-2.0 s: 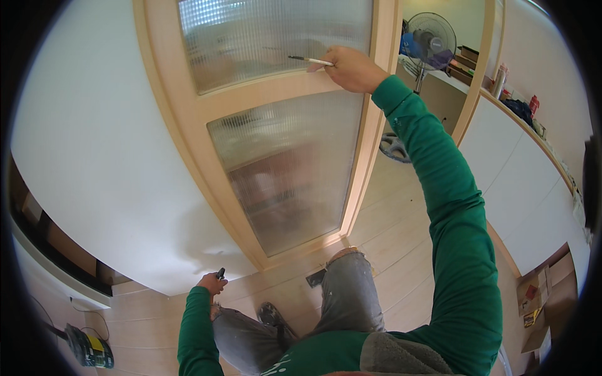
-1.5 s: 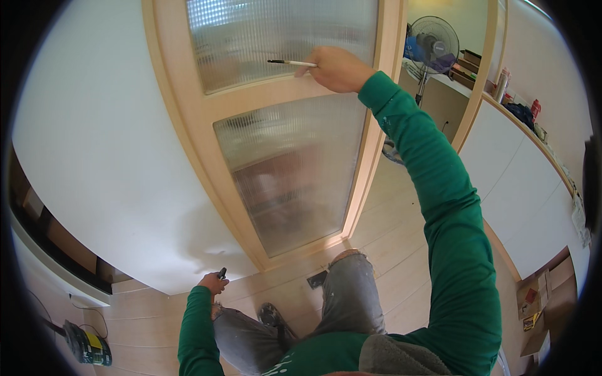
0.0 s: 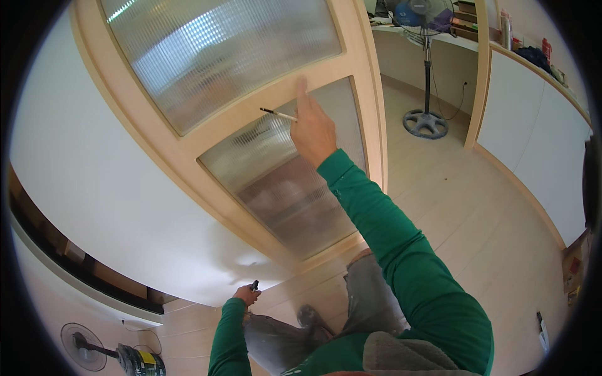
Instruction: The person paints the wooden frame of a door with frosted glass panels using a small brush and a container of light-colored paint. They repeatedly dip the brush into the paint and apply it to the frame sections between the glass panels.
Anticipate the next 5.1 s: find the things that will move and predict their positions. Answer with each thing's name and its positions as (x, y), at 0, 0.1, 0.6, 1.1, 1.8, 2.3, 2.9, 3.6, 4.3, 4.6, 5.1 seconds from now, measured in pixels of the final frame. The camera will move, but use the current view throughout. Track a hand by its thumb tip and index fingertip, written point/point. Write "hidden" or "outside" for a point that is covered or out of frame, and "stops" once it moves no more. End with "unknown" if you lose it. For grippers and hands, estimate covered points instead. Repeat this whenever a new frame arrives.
thin white paintbrush with black end: (290, 118) (284, 116) (258, 132) (267, 206) (380, 251) (417, 263) (411, 265) (413, 265) (389, 157) (351, 113) (327, 117)
black and tan marker-like tool: (253, 289) (253, 290) (255, 289) (252, 290) (246, 296) (241, 296) (242, 297) (242, 297) (253, 292) stops
left hand: (261, 291)/(256, 293) (261, 293)/(255, 295) (263, 293)/(258, 296) (260, 293)/(255, 294) (251, 299)/(251, 298) (252, 296)/(250, 296) (253, 297)/(250, 296) (252, 297)/(250, 296) (260, 295)/(257, 297) stops
right hand: (300, 118)/(305, 79) (296, 114)/(301, 77) (269, 126)/(270, 89) (273, 194)/(253, 167) (422, 243)/(420, 243) (410, 262)/(411, 261) (408, 265)/(407, 263) (411, 264)/(411, 263) (386, 149)/(382, 147) (329, 93)/(335, 89) (302, 102)/(308, 97)

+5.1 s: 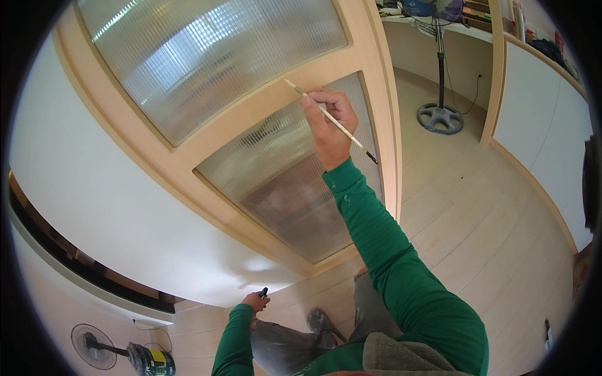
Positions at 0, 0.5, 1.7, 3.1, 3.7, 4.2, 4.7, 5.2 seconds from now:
thin white paintbrush with black end: (333, 119) (331, 118) (335, 118) (321, 127) (320, 126) (319, 129) (331, 103) (295, 105)
right hand: (305, 103)/(312, 97) (304, 101)/(311, 98) (316, 101)/(320, 90) (298, 111)/(300, 101) (299, 109)/(301, 101) (299, 111)/(299, 104) (312, 105)/(322, 84) (288, 113)/(306, 72)

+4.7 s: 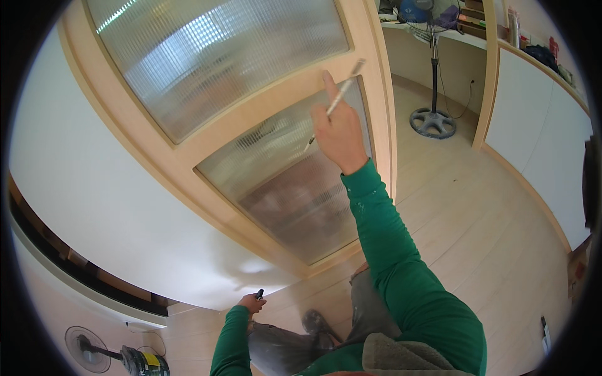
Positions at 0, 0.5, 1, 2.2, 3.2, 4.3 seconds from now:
thin white paintbrush with black end: (333, 105) (298, 106) (268, 125) (314, 42) (415, 256) (423, 270)
black and tan marker-like tool: (258, 296) (260, 295) (259, 293) (261, 291) (261, 293) (244, 301)
right hand: (316, 106)/(324, 86) (291, 114)/(310, 74) (263, 134)/(278, 91) (311, 59)/(310, 64) (408, 263)/(401, 265) (417, 269)/(417, 268)

